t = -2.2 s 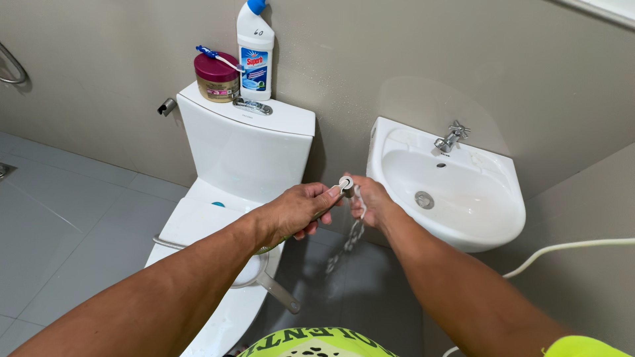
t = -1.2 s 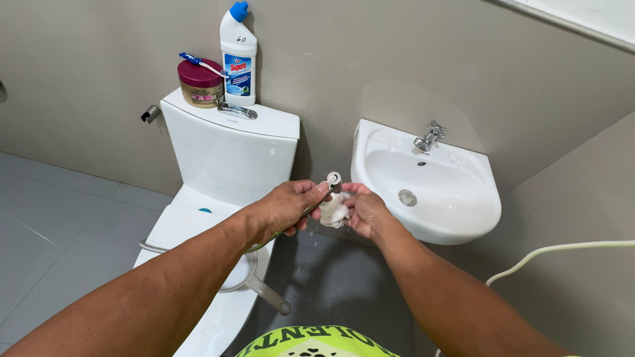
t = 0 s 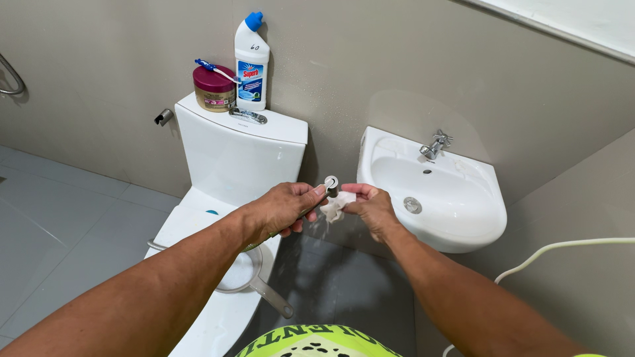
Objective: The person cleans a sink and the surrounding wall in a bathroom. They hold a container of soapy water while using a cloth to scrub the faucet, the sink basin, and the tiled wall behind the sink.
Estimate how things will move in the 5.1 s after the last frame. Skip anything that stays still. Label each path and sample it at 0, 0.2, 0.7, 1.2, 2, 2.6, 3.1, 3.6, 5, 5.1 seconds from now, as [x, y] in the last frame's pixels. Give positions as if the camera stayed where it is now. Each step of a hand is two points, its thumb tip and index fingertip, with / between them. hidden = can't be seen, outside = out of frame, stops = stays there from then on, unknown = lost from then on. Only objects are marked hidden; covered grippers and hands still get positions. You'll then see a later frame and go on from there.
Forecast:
small white cloth: [336, 206] [339, 220] [337, 212] [343, 209] [349, 204] [351, 197] [347, 206] [341, 213] [348, 202] [348, 203]
left hand: [326, 188]/[325, 211] [325, 188]/[324, 209] [326, 189]/[324, 214] [326, 186]/[324, 211] [330, 186]/[330, 210] [329, 186]/[328, 209] [331, 185]/[327, 208] [338, 184]/[336, 208] stops
right hand: [344, 207]/[343, 189] [340, 205]/[343, 203] [346, 210]/[340, 197] [344, 184]/[346, 193] [368, 194]/[355, 190] [366, 200]/[354, 188] [349, 205]/[340, 193] [341, 197]/[333, 198] [359, 181]/[345, 195] [357, 189]/[340, 200]

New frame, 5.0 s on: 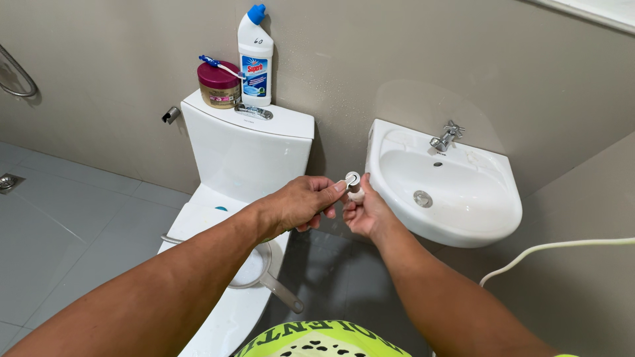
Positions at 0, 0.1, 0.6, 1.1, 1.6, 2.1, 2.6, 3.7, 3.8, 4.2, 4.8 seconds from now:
metal handheld bidet sprayer: [343, 188] [343, 189] [343, 186] [346, 190] [344, 188] [347, 185] [337, 192] [225, 233] [221, 232] [221, 242] [227, 236]
small white cloth: [356, 196] [356, 198] [355, 203] [356, 202] [353, 204] [354, 193] hidden [314, 211] [315, 213] [313, 211] [309, 204]
left hand: [346, 181]/[343, 208] [347, 180]/[343, 208] [347, 179]/[339, 208] [348, 181]/[340, 210] [344, 182]/[338, 208] [347, 180]/[344, 203] [344, 171]/[347, 204] [227, 223]/[233, 247] [223, 224]/[229, 250] [224, 225]/[235, 253] [229, 228]/[235, 249]
right hand: [367, 174]/[353, 189] [366, 183]/[348, 194] [357, 183]/[345, 187] [367, 181]/[350, 184] [356, 182]/[343, 182] [357, 169]/[355, 174] [352, 172]/[354, 179] [313, 206]/[308, 208] [312, 207]/[307, 209] [311, 206]/[306, 206] [306, 198]/[301, 202]

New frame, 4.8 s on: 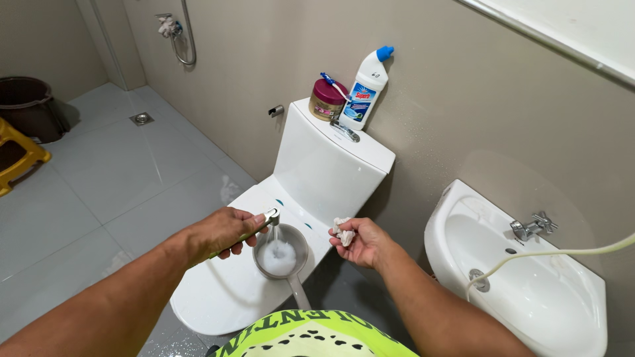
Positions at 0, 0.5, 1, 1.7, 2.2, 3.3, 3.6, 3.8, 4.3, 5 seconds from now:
metal handheld bidet sprayer: [260, 223] [260, 216] [263, 210] [269, 219] [272, 225] [284, 213] [282, 211] [280, 212] [276, 218] [275, 220]
small white cloth: [342, 232] [351, 226] [353, 226] [354, 225] [355, 227] [364, 231] [365, 230] [363, 227] [358, 230] [356, 227]
left hand: [264, 217]/[261, 238] [263, 208]/[264, 228] [267, 202]/[260, 228] [275, 211]/[264, 236] [280, 217]/[271, 240] [289, 206]/[283, 226] [286, 203]/[280, 224] [284, 204]/[278, 225] [283, 212]/[271, 235] [282, 213]/[276, 232]
right hand: [342, 225]/[336, 227] [349, 217]/[345, 220] [353, 217]/[348, 221] [352, 216]/[348, 220] [353, 218]/[348, 222] [360, 219]/[354, 230] [362, 217]/[354, 229] [364, 215]/[352, 227] [357, 216]/[350, 227] [356, 221]/[346, 227]

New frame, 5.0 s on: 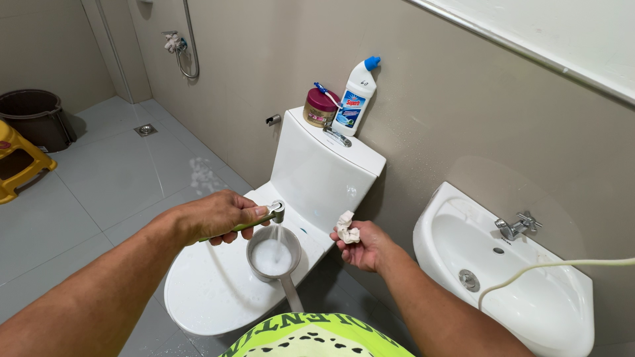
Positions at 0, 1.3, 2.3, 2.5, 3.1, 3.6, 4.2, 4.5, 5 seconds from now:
metal handheld bidet sprayer: [263, 216] [260, 214] [259, 215] [259, 215] [264, 209] [263, 217] [264, 237] [262, 230] [244, 217]
small white cloth: [346, 229] [343, 234] [346, 233] [347, 234] [349, 236] [351, 238] [331, 283] [317, 299] hidden
left hand: [269, 209]/[264, 229] [268, 201]/[256, 231] [268, 205]/[258, 229] [268, 207]/[255, 229] [271, 198]/[263, 222] [273, 202]/[266, 229] [270, 248]/[264, 243] [267, 240]/[263, 235] [252, 231]/[240, 232]
right hand: [346, 223]/[336, 228] [349, 228]/[334, 231] [349, 228]/[335, 232] [350, 227]/[336, 231] [352, 228]/[339, 234] [351, 230]/[340, 235] [321, 272]/[319, 266] [296, 302]/[307, 294] [290, 305]/[304, 287]

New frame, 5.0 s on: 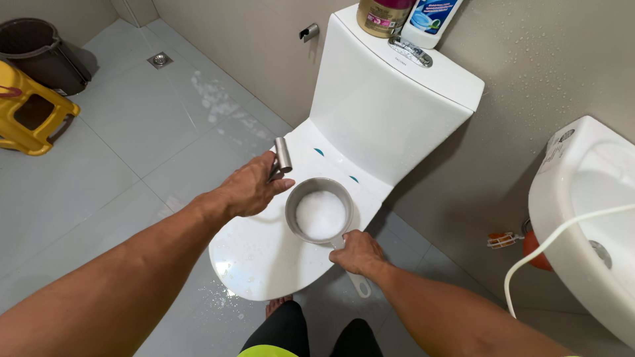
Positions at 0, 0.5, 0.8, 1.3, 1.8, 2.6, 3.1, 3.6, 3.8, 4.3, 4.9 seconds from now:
metal handheld bidet sprayer: [279, 163] [215, 124] [178, 108] [85, 29] outside outside outside outside outside outside outside
grey plastic water dipper: [320, 212] [340, 182] [359, 160] [112, 9] outside outside outside outside outside outside outside
left hand: [292, 181]/[275, 181] [240, 141]/[226, 138] [213, 124]/[204, 119] [151, 64]/[149, 56] [62, 11]/[68, 5] outside outside outside outside outside [292, 18]/[304, 21]
right hand: [337, 259]/[348, 237] [344, 234]/[353, 235] [351, 221]/[356, 220] [295, 180]/[301, 185] [224, 138]/[241, 143] [249, 83]/[261, 92] [237, 84]/[244, 96] [199, 87]/[207, 104] [195, 82]/[201, 95] [190, 78]/[192, 89] [193, 74]/[193, 85]

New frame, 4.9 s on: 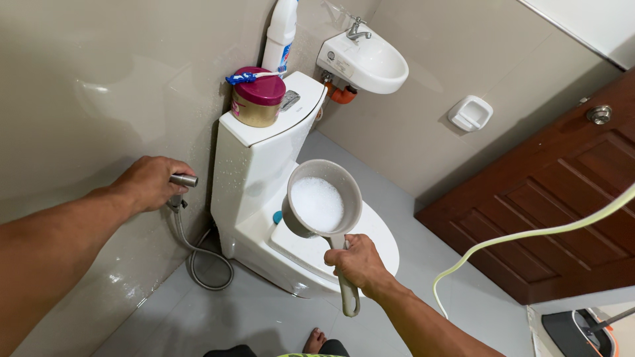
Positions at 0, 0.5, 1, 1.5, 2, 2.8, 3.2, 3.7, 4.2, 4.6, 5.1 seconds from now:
metal handheld bidet sprayer: [180, 185] [181, 188] [194, 187] [190, 200] hidden hidden hidden hidden hidden hidden hidden
small white cloth: hidden hidden hidden hidden hidden [525, 192] [509, 140] [486, 98] [447, 72] [394, 53] [354, 61]
grey plastic water dipper: [322, 200] [323, 200] [331, 197] [369, 183] [447, 192] [466, 161] [461, 123] [445, 103] [419, 81] [386, 60] [367, 56]
left hand: [184, 191]/[192, 180] [179, 193]/[194, 179] [189, 200]/[187, 168] [365, 188]/[366, 214] [442, 213]/[431, 214] [466, 180]/[463, 183] [460, 139]/[457, 142] [446, 117]/[448, 120] [423, 94]/[421, 98] [388, 72]/[389, 77] [369, 68]/[371, 71]
right hand: [328, 260]/[334, 262] [327, 259]/[331, 259] [331, 256]/[335, 254] [368, 246]/[363, 239] [470, 256]/[463, 251] [515, 181]/[513, 181] [507, 130]/[501, 131] [489, 94]/[478, 94] [446, 63]/[441, 67] [393, 48]/[391, 46] [361, 65]/[350, 61]

